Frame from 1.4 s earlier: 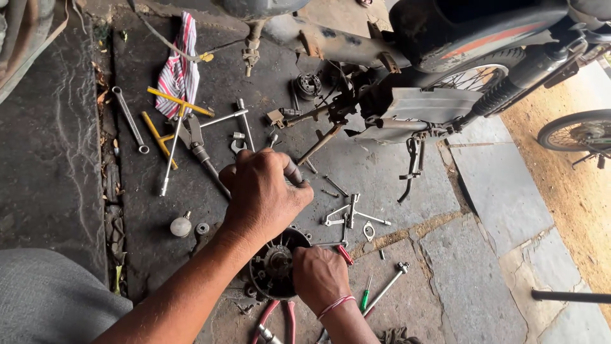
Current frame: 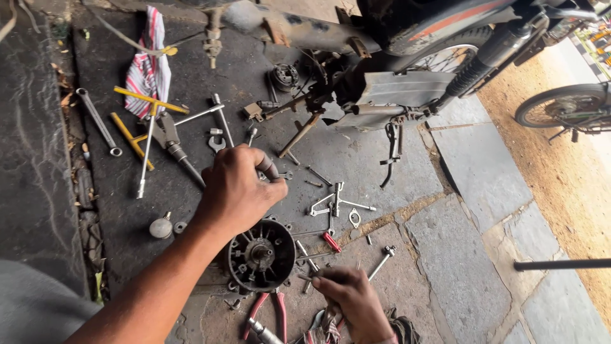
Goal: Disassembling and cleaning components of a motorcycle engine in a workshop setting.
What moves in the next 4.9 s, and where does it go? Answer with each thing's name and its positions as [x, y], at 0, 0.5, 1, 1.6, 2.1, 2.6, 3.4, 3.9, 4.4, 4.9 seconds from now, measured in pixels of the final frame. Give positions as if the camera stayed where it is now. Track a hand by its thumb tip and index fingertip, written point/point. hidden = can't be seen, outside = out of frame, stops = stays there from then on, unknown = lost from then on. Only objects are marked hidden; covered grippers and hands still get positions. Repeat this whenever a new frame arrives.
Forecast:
small steel punch bit: hidden [280, 188] [266, 219] hidden hidden hidden hidden [297, 201] [284, 224] [257, 272]
left hand: [280, 186]/[270, 183] [273, 185]/[274, 178] [277, 226]/[274, 227] [273, 207]/[261, 201] [263, 203]/[255, 203] [257, 174]/[246, 169] [257, 161]/[264, 143] [288, 197]/[285, 190] [285, 206]/[272, 196] [248, 171]/[234, 152]
right hand: [314, 288]/[312, 288] [314, 279]/[310, 281] [332, 273]/[327, 272] [294, 293]/[287, 284] [300, 272]/[291, 261] [310, 293]/[308, 287] [319, 331]/[324, 332] [374, 202]/[368, 196] [289, 228]/[286, 219] [266, 278]/[265, 266]

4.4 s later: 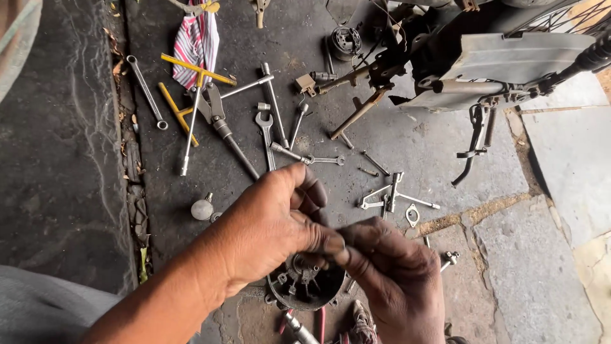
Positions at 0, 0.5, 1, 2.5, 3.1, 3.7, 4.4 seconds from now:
small steel punch bit: [336, 250] [295, 280] hidden hidden hidden hidden hidden
left hand: [342, 232]/[325, 211] [299, 177]/[284, 150] [298, 166]/[282, 139] stops
right hand: [342, 254]/[339, 241] [304, 288]/[305, 276] [292, 284]/[295, 273] [283, 281]/[283, 272] [284, 281]/[287, 262] [292, 279]/[295, 268] [292, 282]/[293, 269]

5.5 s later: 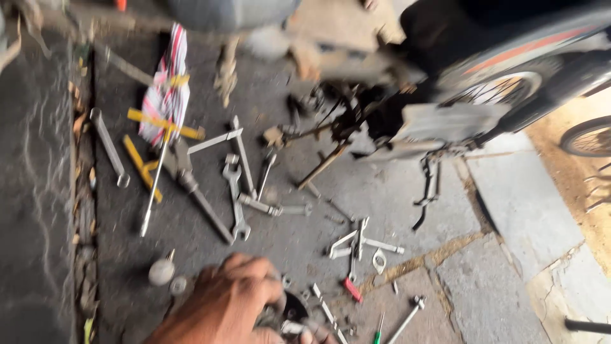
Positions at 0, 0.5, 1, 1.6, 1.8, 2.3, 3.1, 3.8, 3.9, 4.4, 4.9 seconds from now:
small steel punch bit: hidden hidden [278, 303] [285, 319] [285, 319] [272, 313] hidden hidden hidden [252, 313] [254, 315]

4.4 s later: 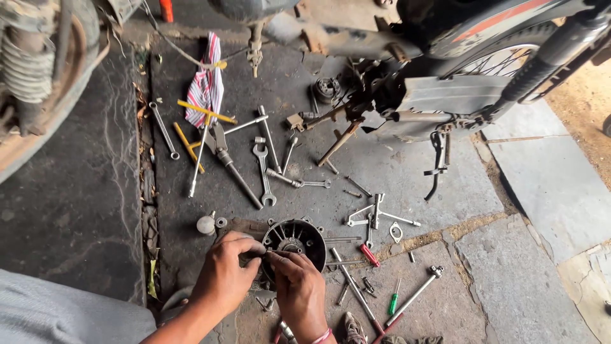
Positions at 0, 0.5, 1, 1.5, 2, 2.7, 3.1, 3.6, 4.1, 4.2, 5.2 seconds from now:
left hand: [257, 261]/[258, 250] [262, 270]/[264, 250] [266, 264]/[266, 254] [266, 267]/[267, 251] [258, 259]/[263, 250] [256, 255]/[272, 248] [254, 259]/[272, 252] [262, 258]/[265, 245] stops

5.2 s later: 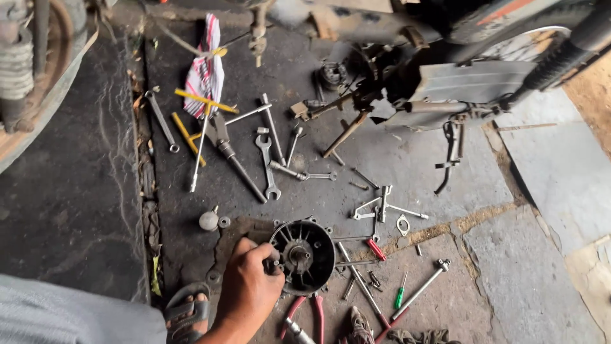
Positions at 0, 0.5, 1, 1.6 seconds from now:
steel hammer: hidden hidden [371, 287] [316, 275]
left hand: [276, 269]/[273, 257] [278, 266]/[275, 256] [284, 273]/[279, 263] [287, 277]/[279, 245]

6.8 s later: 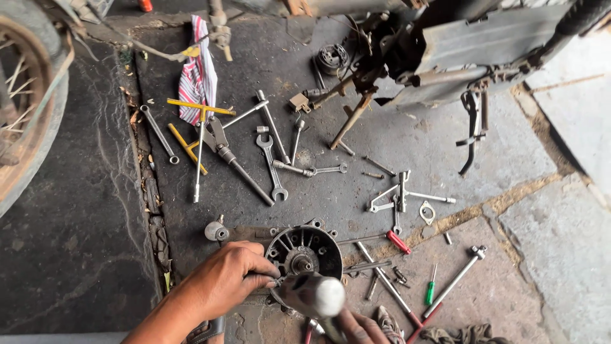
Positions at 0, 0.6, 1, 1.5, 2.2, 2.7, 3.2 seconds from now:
steel hammer: [316, 302] [328, 285] [327, 291] [334, 287] [350, 285] stops
small steel punch bit: [278, 282] hidden hidden hidden hidden [271, 265] [272, 261]
left hand: [272, 284]/[278, 273] [266, 286]/[283, 269] [262, 293]/[275, 275] [260, 294]/[273, 274] [277, 284]/[267, 277] [270, 269]/[267, 258] [272, 267]/[268, 258]
right hand: [331, 327]/[340, 305] [333, 315]/[342, 294] [334, 314]/[345, 292] [337, 317]/[351, 290] [345, 315]/[366, 289] stops

